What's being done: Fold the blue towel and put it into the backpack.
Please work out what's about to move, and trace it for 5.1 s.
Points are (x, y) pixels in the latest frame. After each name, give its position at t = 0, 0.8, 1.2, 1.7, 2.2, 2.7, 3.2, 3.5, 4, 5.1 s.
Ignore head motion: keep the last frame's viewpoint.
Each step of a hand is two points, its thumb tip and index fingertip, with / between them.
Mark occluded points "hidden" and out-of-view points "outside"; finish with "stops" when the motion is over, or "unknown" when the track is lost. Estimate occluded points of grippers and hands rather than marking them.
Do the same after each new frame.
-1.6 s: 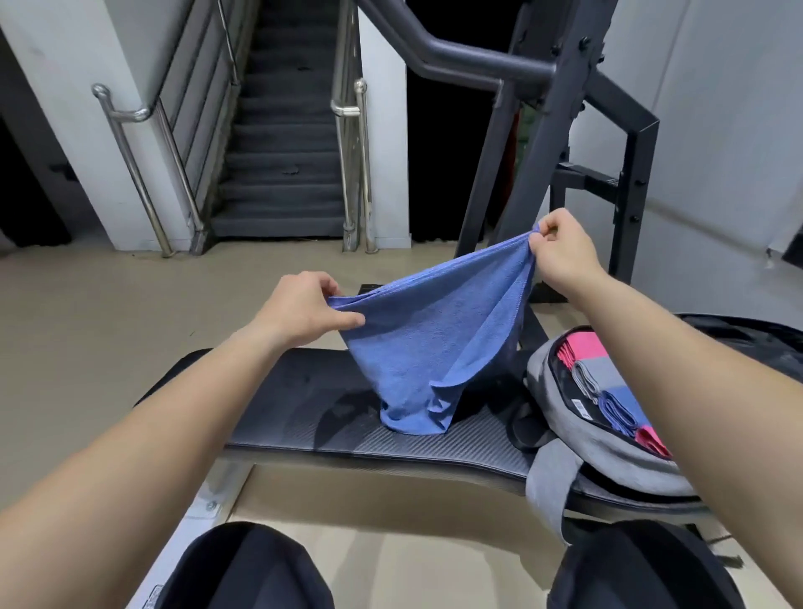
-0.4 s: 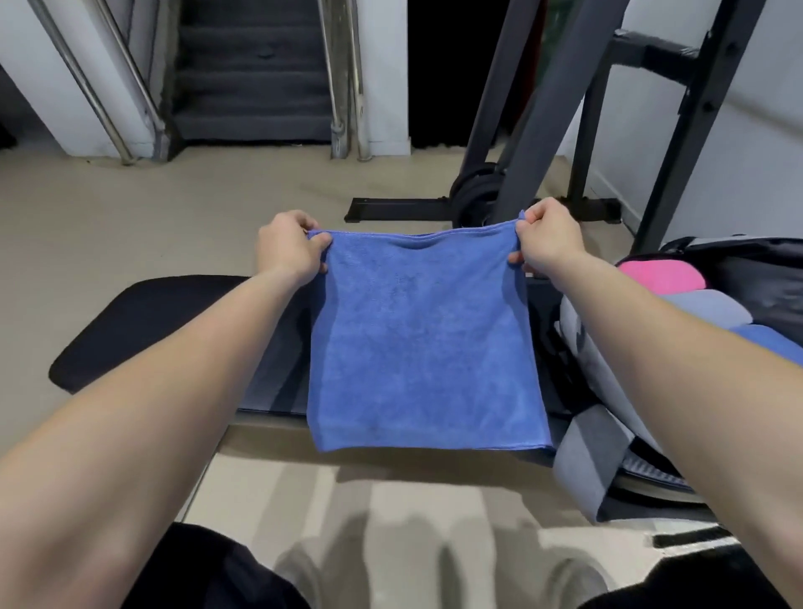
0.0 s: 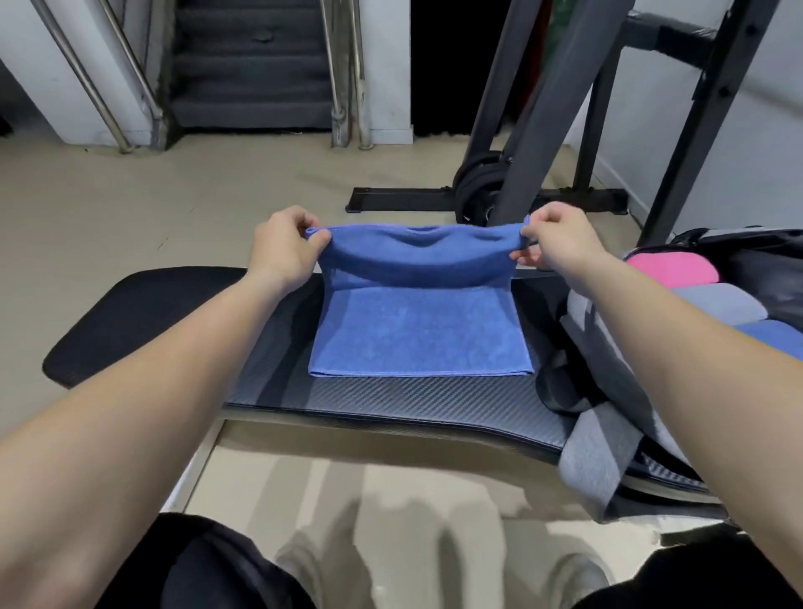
blue towel: (423, 305) (422, 334) (422, 336) (420, 334) (398, 338) (372, 328) (451, 355) (437, 350) (442, 356) (440, 381)
left hand: (323, 232)/(319, 236) (318, 366)/(318, 363) (372, 317)/(369, 318) (387, 327)/(380, 295) (321, 329)/(311, 326) (306, 281)/(303, 257) (443, 303)/(451, 281) (462, 329)/(475, 308) (436, 335)/(427, 303) (423, 349)/(411, 330)
right hand: (529, 235)/(532, 232) (539, 355)/(536, 352) (480, 313)/(470, 309) (449, 333)/(468, 294) (428, 349)/(422, 311) (384, 366)/(392, 318) (477, 336)/(476, 310) (476, 363)/(482, 327) (447, 315)/(437, 288) (452, 357)/(452, 295)

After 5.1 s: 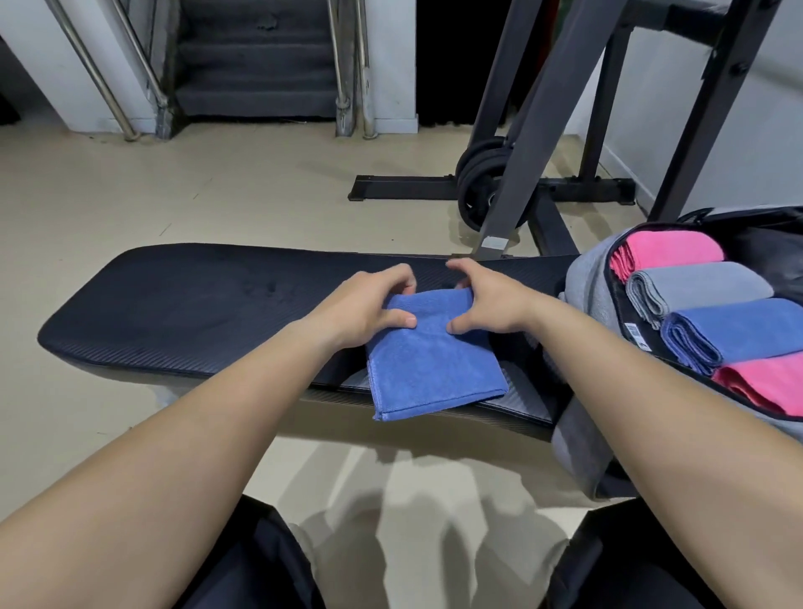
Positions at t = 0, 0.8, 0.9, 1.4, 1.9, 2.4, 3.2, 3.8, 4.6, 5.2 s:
blue towel: (433, 355) (421, 323) (422, 326) (419, 344) (426, 343) (420, 345) (458, 355) (702, 278) (654, 314) (653, 300)
gray backpack: (703, 326) (703, 326) (703, 326) (703, 326) (703, 326) (703, 326) (703, 326) (703, 326) (741, 339) (768, 339)
left hand: (415, 321)/(403, 301) (378, 296)/(376, 283) (378, 303)/(377, 291) (380, 364)/(381, 348) (408, 307)/(406, 311) (412, 312)/(407, 296) (458, 354)/(447, 327) (698, 264)/(653, 270) (599, 303)/(610, 300) (633, 302)/(655, 306)
right hand: (446, 331)/(448, 270) (457, 300)/(453, 287) (459, 307)/(458, 292) (448, 338)/(464, 348) (431, 320)/(453, 311) (430, 322)/(436, 295) (468, 362)/(479, 295) (687, 266)/(685, 260) (633, 301)/(651, 314) (638, 324)/(630, 294)

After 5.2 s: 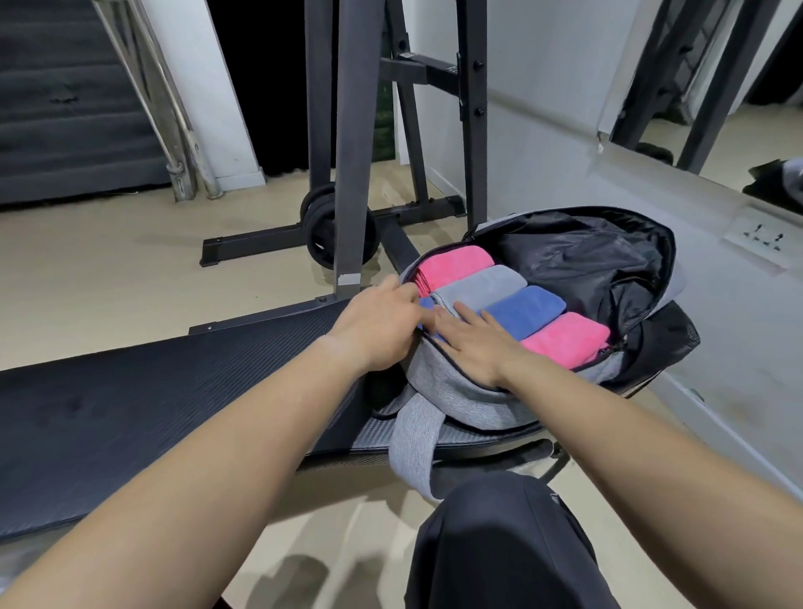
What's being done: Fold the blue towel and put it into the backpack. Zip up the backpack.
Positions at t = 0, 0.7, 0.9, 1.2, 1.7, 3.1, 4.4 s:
blue towel: (434, 316) (452, 345) (469, 359) (469, 359) (469, 359) hidden hidden
gray backpack: (527, 320) (533, 323) (533, 323) (526, 334) (538, 338) (493, 313) (496, 324)
left hand: (413, 324)/(434, 322) (451, 344)/(433, 324) (476, 310)/(458, 298) (560, 254)/(546, 242) (579, 209)/(566, 207) (580, 369)/(577, 353) (641, 362)/(618, 345)
right hand: (431, 338)/(426, 312) (452, 334)/(444, 307) (518, 300)/(512, 278) (652, 264)/(658, 253) (654, 253)/(644, 259) (653, 368)/(618, 355) (633, 377)/(635, 364)

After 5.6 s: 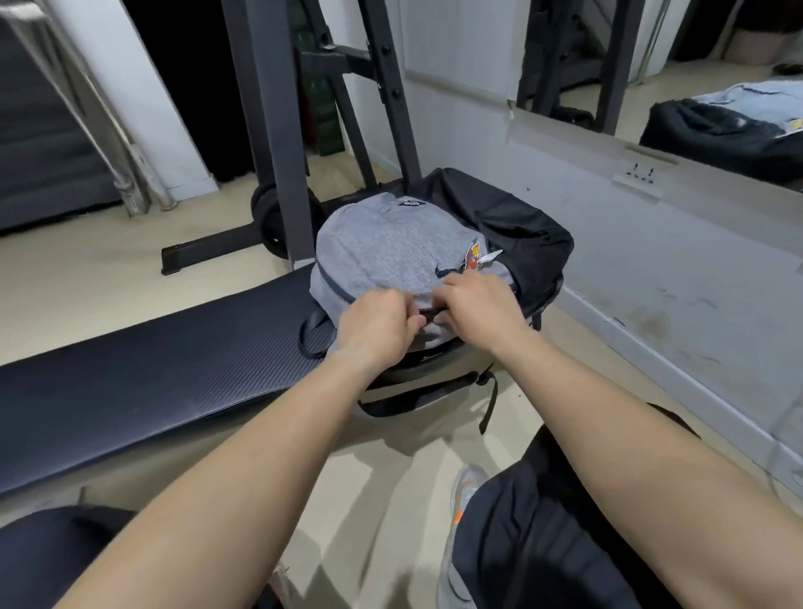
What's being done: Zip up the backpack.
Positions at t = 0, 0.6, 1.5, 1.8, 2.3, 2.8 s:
gray backpack: (401, 266) (391, 268) (405, 275) (412, 284) stops
left hand: (420, 311)/(411, 319) (333, 290)/(327, 300) (304, 242)/(301, 247) (319, 233)/(317, 237) (318, 227)/(316, 231) (322, 217)/(320, 217)
right hand: (438, 316)/(441, 307) (351, 311)/(363, 292) (313, 266)/(331, 258) (333, 298)/(347, 294) (322, 258)/(336, 257) (315, 246)/(327, 246)

